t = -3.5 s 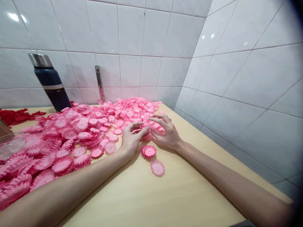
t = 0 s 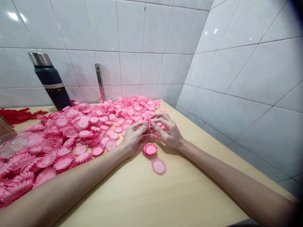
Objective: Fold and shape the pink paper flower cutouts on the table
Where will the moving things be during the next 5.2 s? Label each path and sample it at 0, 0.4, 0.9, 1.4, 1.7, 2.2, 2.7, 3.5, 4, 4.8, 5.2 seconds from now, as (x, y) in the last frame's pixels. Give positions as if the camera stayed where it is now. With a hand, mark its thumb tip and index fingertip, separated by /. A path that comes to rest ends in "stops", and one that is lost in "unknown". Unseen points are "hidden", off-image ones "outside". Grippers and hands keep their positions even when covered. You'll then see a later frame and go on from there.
left hand: (151, 123)/(152, 124) (151, 123)/(152, 124) (151, 123)/(153, 124) (151, 122)/(153, 125) (150, 122)/(153, 126) (150, 121)/(151, 129) (151, 121)/(154, 128) (152, 126)/(149, 120) (152, 127)/(150, 120) (145, 124)/(146, 121) (147, 123)/(145, 121)

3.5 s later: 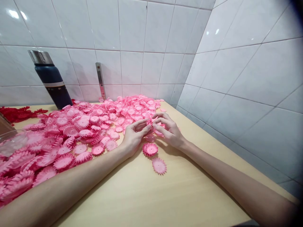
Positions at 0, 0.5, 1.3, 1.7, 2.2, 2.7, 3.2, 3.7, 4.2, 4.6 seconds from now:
small stack of pink flower cutouts: (150, 124) (151, 124) (148, 128) (148, 127) (146, 127) (145, 129) (146, 131) (147, 130) (145, 129) (146, 125)
left hand: (153, 125)/(150, 119) (153, 126)/(150, 120) (146, 124)/(146, 120) (148, 123)/(146, 121) (145, 127)/(145, 122) (149, 128)/(142, 123) (150, 129)/(144, 126) (152, 128)/(147, 126) (147, 124)/(143, 125) (145, 126)/(145, 117)
right hand: (154, 125)/(153, 128) (154, 125)/(152, 128) (154, 126)/(153, 128) (154, 125)/(153, 129) (152, 127)/(153, 128) (155, 124)/(157, 127) (149, 129)/(153, 129) (156, 121)/(157, 127) (166, 110)/(169, 115) (152, 130)/(149, 126)

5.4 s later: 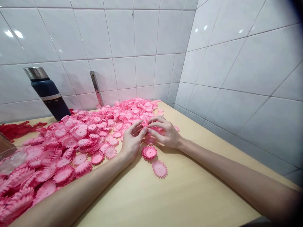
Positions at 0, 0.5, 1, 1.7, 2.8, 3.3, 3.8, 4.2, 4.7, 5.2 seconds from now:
small stack of pink flower cutouts: (145, 124) (147, 128) (148, 129) (149, 131) (145, 128) (146, 128) (146, 128) (148, 129) (147, 130) (142, 132)
left hand: (150, 128)/(145, 121) (152, 131)/(149, 124) (153, 132)/(149, 124) (153, 134)/(151, 125) (150, 131)/(146, 124) (151, 131)/(146, 124) (151, 132)/(147, 125) (148, 130)/(145, 123) (149, 131)/(145, 127) (141, 129)/(143, 128)
right hand: (150, 131)/(147, 130) (151, 128)/(149, 130) (151, 129)/(151, 131) (151, 130)/(151, 132) (149, 131)/(149, 132) (149, 130)/(149, 132) (149, 131)/(150, 132) (151, 128)/(152, 131) (150, 131)/(150, 133) (155, 128)/(155, 130)

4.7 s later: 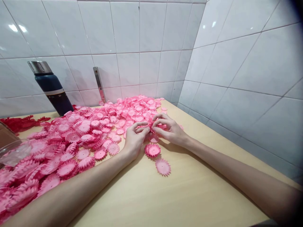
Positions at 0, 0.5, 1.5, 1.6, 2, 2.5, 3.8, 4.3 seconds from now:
small stack of pink flower cutouts: (150, 127) (145, 129) (146, 129) (146, 129) (144, 127) (150, 124) stops
left hand: (152, 128)/(149, 124) (144, 125)/(146, 125) (147, 126)/(137, 129) (145, 126)/(136, 127) (147, 124)/(143, 121) (152, 124)/(150, 119) (157, 128)/(153, 119) (156, 128)/(152, 119)
right hand: (153, 128)/(153, 130) (158, 125)/(158, 128) (152, 128)/(157, 134) (155, 129)/(160, 134) (160, 116)/(161, 118) (152, 129)/(153, 128) (155, 126)/(153, 128) (154, 125)/(155, 129)

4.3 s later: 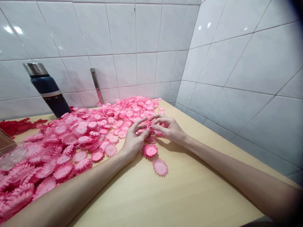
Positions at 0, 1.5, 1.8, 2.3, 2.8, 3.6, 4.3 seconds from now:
left hand: (153, 129)/(149, 119) (151, 128)/(148, 125) (147, 127)/(144, 123) (151, 126)/(148, 129) (151, 127)/(150, 129) (141, 123)/(141, 127) (152, 128)/(150, 129)

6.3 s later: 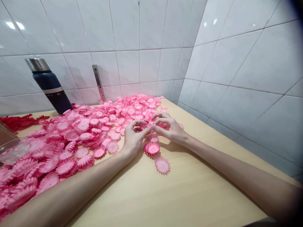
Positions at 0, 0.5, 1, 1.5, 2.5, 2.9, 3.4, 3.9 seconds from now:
small stack of pink flower cutouts: (149, 127) (144, 127) (143, 125) (149, 125) (150, 124) (151, 124) (148, 126) (151, 126)
left hand: (153, 127)/(147, 125) (148, 125)/(141, 126) (147, 121)/(144, 119) (149, 122)/(150, 118) (148, 122)/(149, 118) (154, 124)/(153, 119) (144, 123)/(144, 119) (153, 127)/(148, 124)
right hand: (151, 127)/(154, 131) (156, 125)/(160, 131) (158, 117)/(158, 117) (152, 126)/(153, 128) (156, 126)/(155, 127) (154, 127)/(153, 129) (156, 126)/(156, 129) (154, 126)/(155, 130)

